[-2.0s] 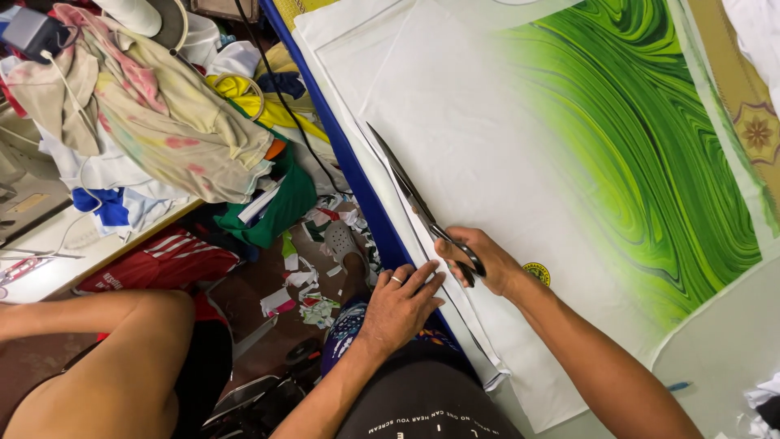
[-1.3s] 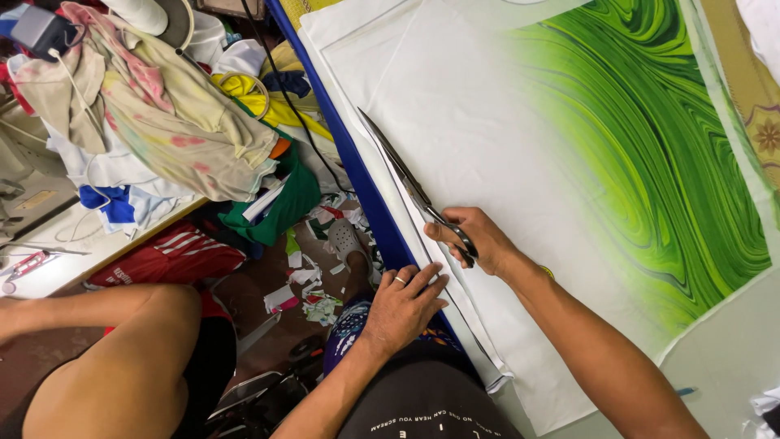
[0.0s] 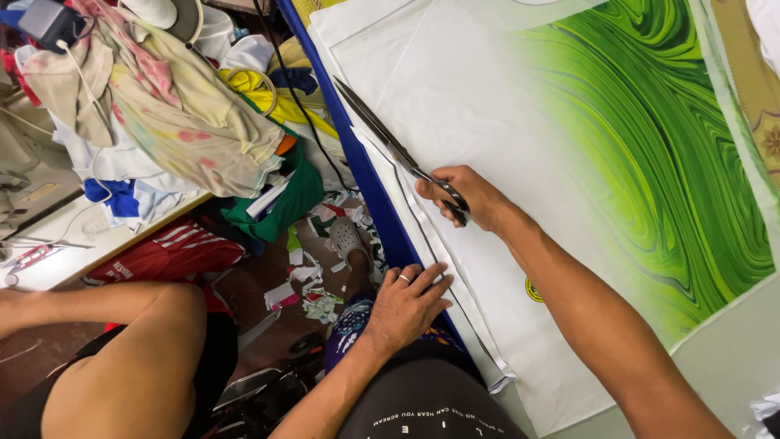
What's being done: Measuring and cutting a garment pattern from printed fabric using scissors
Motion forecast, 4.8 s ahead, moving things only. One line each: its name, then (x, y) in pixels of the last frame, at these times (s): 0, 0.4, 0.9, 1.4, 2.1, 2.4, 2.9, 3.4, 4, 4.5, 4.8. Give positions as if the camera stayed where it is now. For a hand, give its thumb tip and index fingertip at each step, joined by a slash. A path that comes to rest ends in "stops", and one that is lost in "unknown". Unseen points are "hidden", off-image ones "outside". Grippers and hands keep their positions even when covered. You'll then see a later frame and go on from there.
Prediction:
large black scissors: (408, 163) (435, 234) (486, 299) (437, 272) (338, 147) (329, 119) (329, 105) (334, 115) (347, 72) (360, 44) (372, 39)
long thin white fabric strip: (424, 250) (411, 282) (424, 312) hidden hidden hidden hidden hidden hidden hidden hidden
left hand: (452, 299)/(450, 279) (404, 286)/(407, 284) (317, 342)/(319, 343) (345, 182)/(342, 169) (371, 8)/outside (369, 5)/outside (367, 0)/outside (366, 1)/outside (366, 1)/outside outside (372, 10)/outside
right hand: (411, 182)/(435, 201) (453, 267)/(465, 284) (494, 343)/(492, 349) (426, 304)/(421, 313) (318, 199)/(320, 232) (301, 172)/(304, 202) (297, 155)/(303, 185) (300, 165)/(304, 189) (317, 125)/(320, 160) (332, 92)/(339, 131) (343, 85)/(343, 120)

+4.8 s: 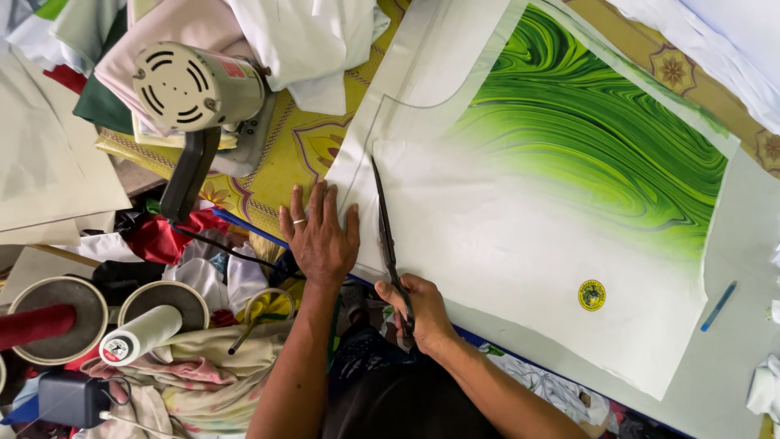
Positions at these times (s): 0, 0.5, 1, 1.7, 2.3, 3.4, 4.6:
large black scissors: (390, 249) (388, 238) (385, 216) (385, 180) (557, 268) (758, 390) (758, 390)
green and white printed fabric: (534, 180) (534, 180) (534, 180) (534, 180) (534, 180) (513, 186) (518, 163)
wide white fabric offcut: hidden hidden (353, 191) (353, 191) (325, 250) hidden hidden
left hand: (354, 204)/(334, 188) (355, 205)/(334, 189) (355, 208)/(334, 192) (357, 210)/(334, 191) (315, 274)/(313, 267) (478, 314)/(481, 298) (491, 262)/(491, 252)
right hand: (376, 280)/(391, 302) (377, 264)/(392, 292) (375, 238)/(389, 264) (377, 200)/(392, 229) (556, 320)/(568, 324) (665, 380)/(661, 378) (683, 315)/(674, 297)

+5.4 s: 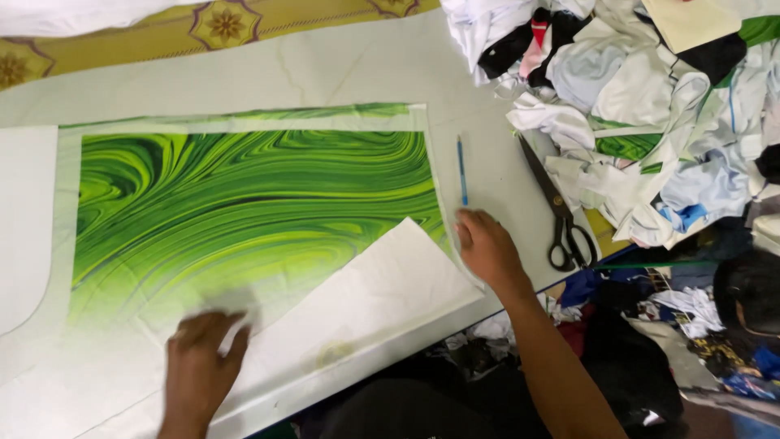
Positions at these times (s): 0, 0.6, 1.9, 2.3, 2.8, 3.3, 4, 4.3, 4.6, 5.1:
large black scissors: (558, 205) (558, 205) (483, 139) (481, 144) (472, 141) (459, 138) (420, 136) (424, 133) (402, 132) (403, 135)
green and white printed fabric: (232, 256) (240, 287) stops
blue pen: (462, 171) (545, 138) (526, 155) stops
left hand: (246, 329)/(245, 314) (346, 210)/(322, 201) (346, 206)/(322, 196) (346, 208)/(322, 197) (347, 208)/(322, 197) (346, 206)/(322, 198) (345, 209)/(320, 201) (342, 208)/(317, 198) (335, 208)/(309, 197) (175, 167)/(137, 164)
right hand: (459, 230)/(457, 217) (557, 168)/(556, 155) (528, 148)/(527, 132) (524, 155)/(527, 131) (512, 154)/(518, 127) (498, 152)/(506, 124) (452, 149)/(459, 128) (455, 147)/(466, 123) (435, 148)/(442, 122) (434, 153)/(443, 122)

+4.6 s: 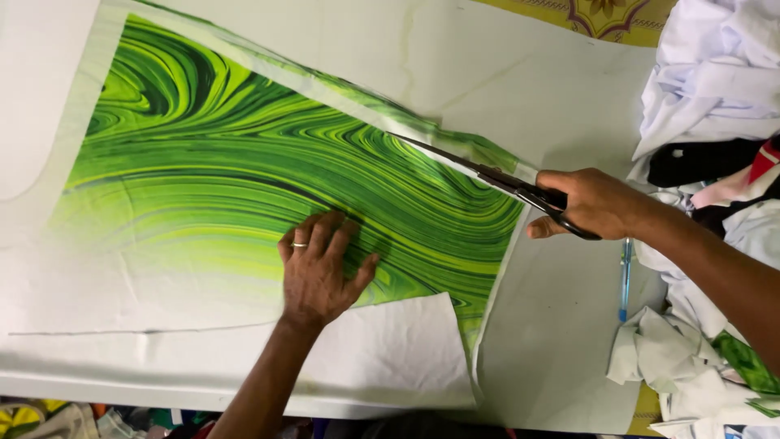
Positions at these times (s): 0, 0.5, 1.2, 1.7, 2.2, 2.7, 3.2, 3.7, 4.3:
large black scissors: (502, 182) (498, 182) (447, 159) (418, 146) (384, 126) (360, 115) (337, 105) (316, 94) (287, 79)
left hand: (373, 253)/(351, 222) (215, 112)/(173, 84) (211, 111)/(169, 83) stops
right hand: (528, 236)/(558, 208) (524, 241)/(559, 210) (470, 220)/(508, 187) (437, 204)/(479, 175) (412, 187)/(449, 163) (386, 172)/(427, 149) (364, 164)/(405, 137) (343, 150)/(389, 125) (308, 137)/(358, 110)

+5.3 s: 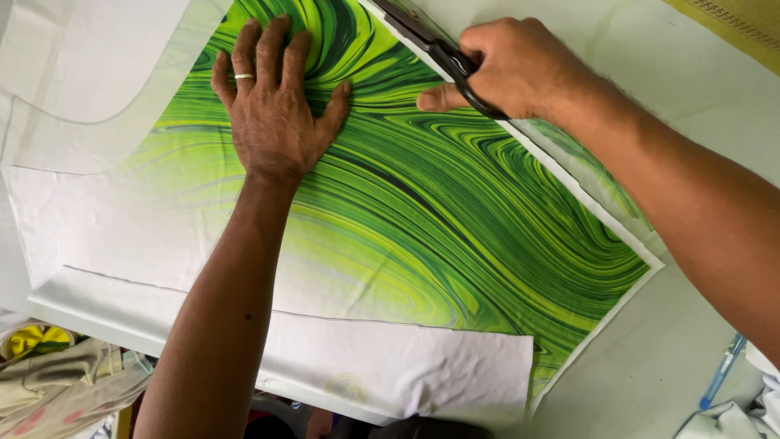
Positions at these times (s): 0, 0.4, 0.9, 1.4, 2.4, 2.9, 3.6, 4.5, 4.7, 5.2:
large black scissors: (414, 30) (405, 18) (395, 9) (635, 327) (655, 373) (655, 373) (655, 373) (512, 415) (425, 427) (425, 376)
green and white printed fabric: (305, 201) (305, 201) (305, 201) (305, 201) (229, 171) (323, 163) (576, 156) (546, 145) stops
left hand: (348, 83)/(306, 34) (348, 82)/(308, 34) (350, 80)/(307, 30) (352, 78)/(309, 24) (457, 206)/(441, 183) (539, 161)/(541, 146) unknown
right hand: (419, 106)/(488, 79) (408, 92)/(483, 62) (389, 89)/(461, 61) (587, 367)/(619, 386) (387, 338)/(408, 355) (470, 313)/(481, 311) outside outside outside (390, 431)/outside

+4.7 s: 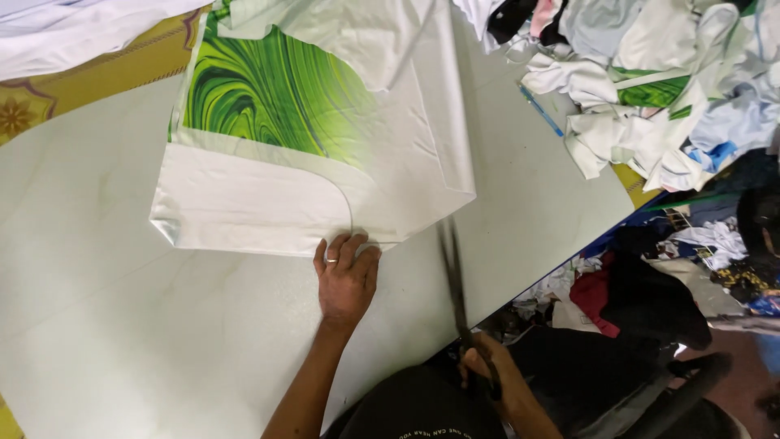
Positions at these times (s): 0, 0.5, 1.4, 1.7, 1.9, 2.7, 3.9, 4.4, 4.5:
large black scissors: (461, 317) (429, 293) (419, 282) (419, 280) (420, 281) (422, 269) (426, 210) (406, 179) (398, 175)
left hand: (373, 253)/(375, 253) (375, 253)/(374, 252) (373, 252)/(374, 252) (373, 252)/(374, 251) (372, 252)/(373, 252) (375, 251)/(374, 251) (364, 236)/(323, 222) stops
right hand: (466, 349)/(466, 358) (428, 330)/(445, 339) (420, 324)/(435, 337) (425, 327)/(435, 337) (417, 326)/(437, 333) (412, 296)/(441, 311) (439, 235)/(459, 236) (425, 197)/(444, 190) (417, 193)/(437, 185)

